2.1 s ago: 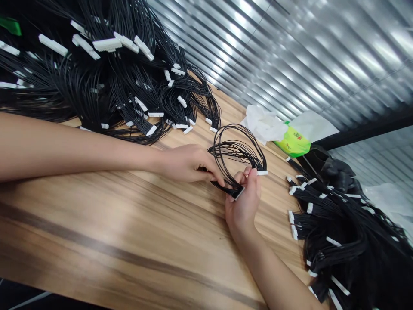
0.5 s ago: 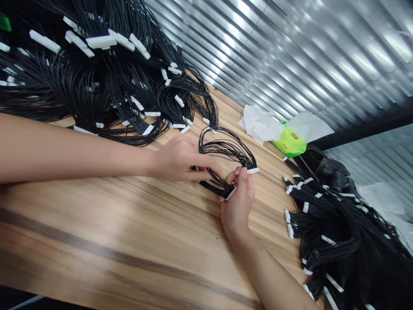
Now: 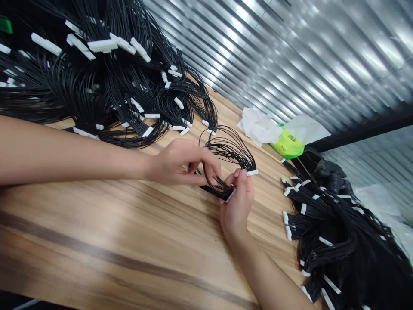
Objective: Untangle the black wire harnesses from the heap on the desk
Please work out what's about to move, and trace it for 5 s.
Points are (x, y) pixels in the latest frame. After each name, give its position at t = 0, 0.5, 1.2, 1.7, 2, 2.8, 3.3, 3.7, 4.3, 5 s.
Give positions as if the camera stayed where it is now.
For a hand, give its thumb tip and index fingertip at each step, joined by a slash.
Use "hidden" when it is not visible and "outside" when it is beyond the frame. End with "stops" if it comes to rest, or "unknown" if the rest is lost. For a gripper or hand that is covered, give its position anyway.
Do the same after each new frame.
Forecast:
black wire harness with white connectors: (221, 151) (216, 153) (205, 160) (222, 150) (223, 151) (221, 151) (214, 159) (208, 152) (206, 157) (188, 171)
left hand: (214, 179)/(216, 175) (214, 132)/(220, 131) (207, 137)/(209, 160) (213, 186)/(217, 186) (215, 175)/(221, 181) (217, 178)/(217, 175) (212, 157)/(214, 156) (192, 224)/(188, 229) (211, 123)/(219, 126) (219, 155)/(221, 154)
right hand: (244, 168)/(237, 178) (241, 167)/(233, 177) (236, 167)/(228, 178) (240, 167)/(232, 175) (238, 167)/(230, 174) (233, 167)/(225, 176) (235, 168)/(227, 175) (235, 168)/(226, 178) (231, 168)/(222, 177) (219, 171)/(213, 183)

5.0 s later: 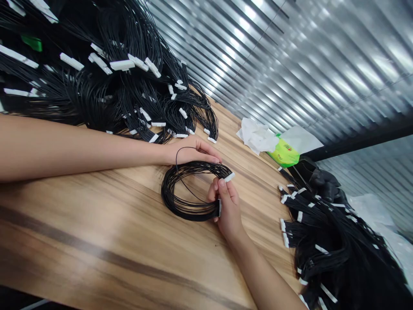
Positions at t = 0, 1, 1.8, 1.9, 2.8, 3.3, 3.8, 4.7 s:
black wire harness with white connectors: (190, 177) (202, 164) (221, 159) (221, 159) (222, 160) (220, 159) (217, 158) (217, 159)
left hand: (220, 162)/(222, 161) (220, 146)/(220, 146) (208, 203)/(208, 197) (212, 199)/(215, 195) (214, 186)/(216, 185) stops
right hand: (220, 178)/(214, 188) (228, 173)/(222, 183) (241, 172)/(234, 180) (240, 173)/(233, 180) (238, 173)/(230, 180) (233, 174)/(226, 181) (232, 174)/(225, 184) (229, 173)/(222, 183)

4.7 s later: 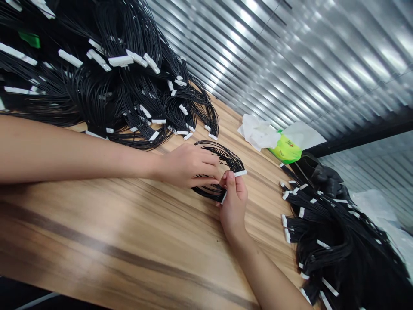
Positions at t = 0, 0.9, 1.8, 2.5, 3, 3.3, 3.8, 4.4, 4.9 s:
black wire harness with white connectors: (218, 155) (221, 158) (205, 166) (199, 169) (194, 175) (196, 169) (210, 167) (218, 157) (220, 156)
left hand: (216, 182)/(216, 179) (214, 177)/(212, 183) (215, 146)/(217, 148) (222, 150)/(220, 153) (224, 162)/(224, 168) (221, 144)/(218, 152) (220, 152)/(226, 146) (217, 183)/(219, 184) (215, 186)/(215, 186)
right hand: (231, 170)/(223, 179) (227, 170)/(221, 178) (227, 170)/(220, 180) (224, 172)/(216, 182) (221, 174)/(212, 183) (224, 173)/(215, 182) (235, 170)/(226, 177) stops

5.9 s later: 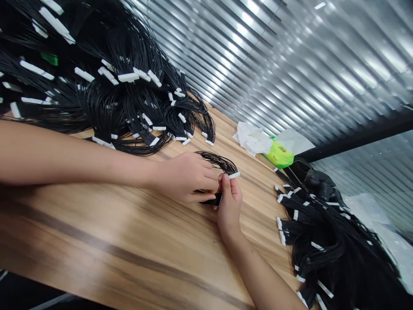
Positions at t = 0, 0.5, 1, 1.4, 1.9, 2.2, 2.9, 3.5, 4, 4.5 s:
black wire harness with white connectors: (217, 163) (192, 187) (196, 179) (191, 180) (194, 181) (208, 160) (213, 159) (214, 165) (195, 183) (222, 175)
left hand: (214, 194)/(211, 191) (215, 173)/(209, 170) (206, 186)/(201, 188) (217, 178)/(207, 180) outside/(235, 304) (203, 212)/(219, 189) (165, 108)/(172, 133) (176, 110)/(190, 128) (172, 109)/(185, 125) (174, 110)/(185, 130)
right hand: (225, 173)/(219, 181) (220, 173)/(212, 181) (224, 174)/(213, 179) (222, 176)/(210, 175) unknown

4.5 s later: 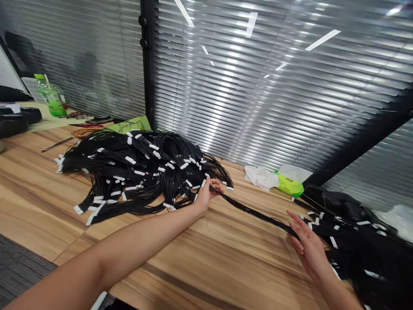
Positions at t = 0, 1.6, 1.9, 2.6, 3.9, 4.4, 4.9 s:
black wire harness with white connectors: (254, 212) (184, 165) (184, 165) hidden hidden hidden hidden
black wire harness with white connectors: hidden hidden hidden hidden (295, 220) (245, 189) (243, 188)
left hand: (210, 173)/(218, 183) (233, 197)/(235, 199) unknown
right hand: (287, 220)/(284, 211) (186, 190)/(184, 181) (206, 209)/(201, 211) (389, 285)/(386, 285) (342, 246)/(351, 262) (249, 215)/(242, 214) (242, 210)/(237, 207)

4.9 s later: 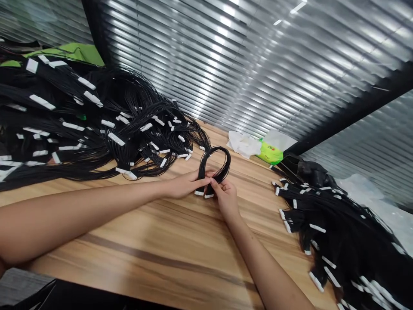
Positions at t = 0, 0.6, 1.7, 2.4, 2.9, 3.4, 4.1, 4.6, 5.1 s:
black wire harness with white connectors: (216, 155) (217, 155) (211, 165) (209, 169) (196, 175) (191, 167) (196, 169) stops
left hand: (212, 181)/(218, 173) (210, 174)/(218, 178) (209, 171)/(199, 179) (211, 179)/(204, 188) (203, 198)/(196, 203) unknown
right hand: (209, 178)/(206, 175) (213, 177)/(208, 177) (212, 180)/(198, 184) (218, 176)/(206, 187) (209, 184)/(195, 197) (207, 186)/(192, 197) (218, 181)/(204, 191) (219, 178)/(208, 197) (221, 182)/(206, 203)

